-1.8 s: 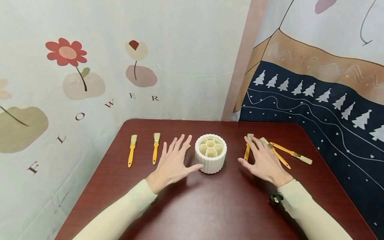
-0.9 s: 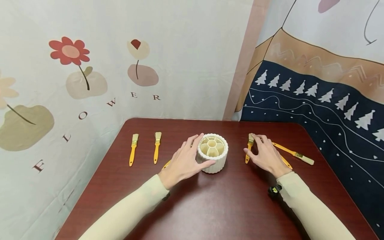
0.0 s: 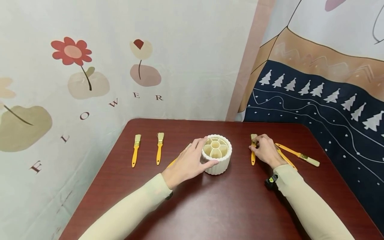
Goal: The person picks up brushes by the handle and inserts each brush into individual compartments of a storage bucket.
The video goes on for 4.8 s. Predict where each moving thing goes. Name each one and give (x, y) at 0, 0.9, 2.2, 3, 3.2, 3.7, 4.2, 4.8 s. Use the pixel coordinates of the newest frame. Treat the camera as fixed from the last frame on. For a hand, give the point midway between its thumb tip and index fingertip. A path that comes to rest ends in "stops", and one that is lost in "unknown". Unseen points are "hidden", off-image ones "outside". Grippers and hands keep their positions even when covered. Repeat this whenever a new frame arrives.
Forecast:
yellow-handled paintbrush: (253, 149) (255, 149) (250, 147) (242, 143) (237, 142) (229, 138) (221, 141) (216, 150)
right hand: (247, 145) (246, 142) (242, 139) (235, 137) (231, 137) (222, 135) (216, 137) (211, 150)

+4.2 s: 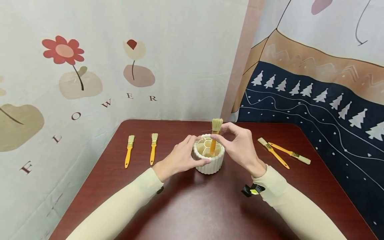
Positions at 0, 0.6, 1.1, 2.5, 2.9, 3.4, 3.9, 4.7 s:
yellow-handled paintbrush: (214, 139) (209, 148) (207, 151) stops
right hand: (209, 135) (204, 148) (203, 155) (222, 148) (231, 144) (241, 140) (250, 141) (261, 146)

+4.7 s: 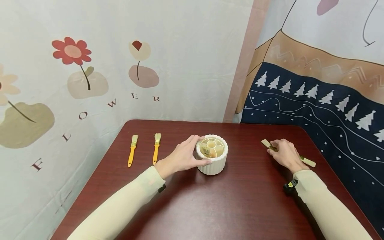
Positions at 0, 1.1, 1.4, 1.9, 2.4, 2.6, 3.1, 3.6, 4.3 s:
yellow-handled paintbrush: (277, 152) (276, 152) (276, 151) (273, 149) (269, 147) (266, 146) (258, 144) (254, 143) (244, 144)
right hand: (265, 147) (264, 147) (265, 146) (261, 144) (257, 144) (254, 143) (248, 142) (244, 142) (237, 143)

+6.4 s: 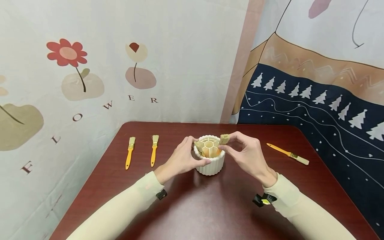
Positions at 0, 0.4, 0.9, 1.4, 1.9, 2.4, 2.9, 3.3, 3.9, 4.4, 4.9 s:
yellow-handled paintbrush: (220, 147) (218, 149) (217, 150) (216, 152) (216, 153) stops
right hand: (216, 146) (214, 149) (213, 153) (212, 156) stops

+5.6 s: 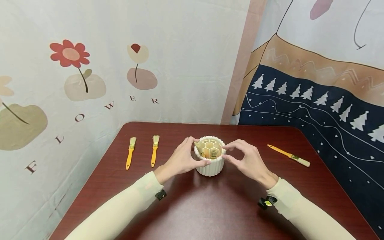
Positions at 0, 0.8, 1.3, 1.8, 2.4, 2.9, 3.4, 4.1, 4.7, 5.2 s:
yellow-handled paintbrush: (289, 155) (289, 155) (289, 155) (289, 155) (289, 155) (289, 155) (289, 155) (289, 154) (283, 152) (276, 147)
right hand: (218, 154) (236, 149) (249, 148) (263, 148) (278, 151) (287, 155) (288, 157) (286, 155) (279, 153) (270, 147)

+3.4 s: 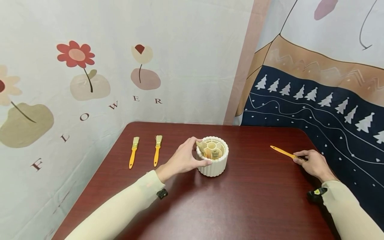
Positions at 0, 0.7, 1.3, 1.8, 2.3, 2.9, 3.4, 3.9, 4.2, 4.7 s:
yellow-handled paintbrush: (292, 156) (291, 155) (285, 153) (277, 147) (268, 144) (260, 140) (256, 140) (252, 139) (250, 138) (244, 137)
right hand: (291, 158) (289, 157) (282, 154) (273, 148) (264, 144) (257, 142) (254, 140) (250, 138) (249, 136) (246, 133)

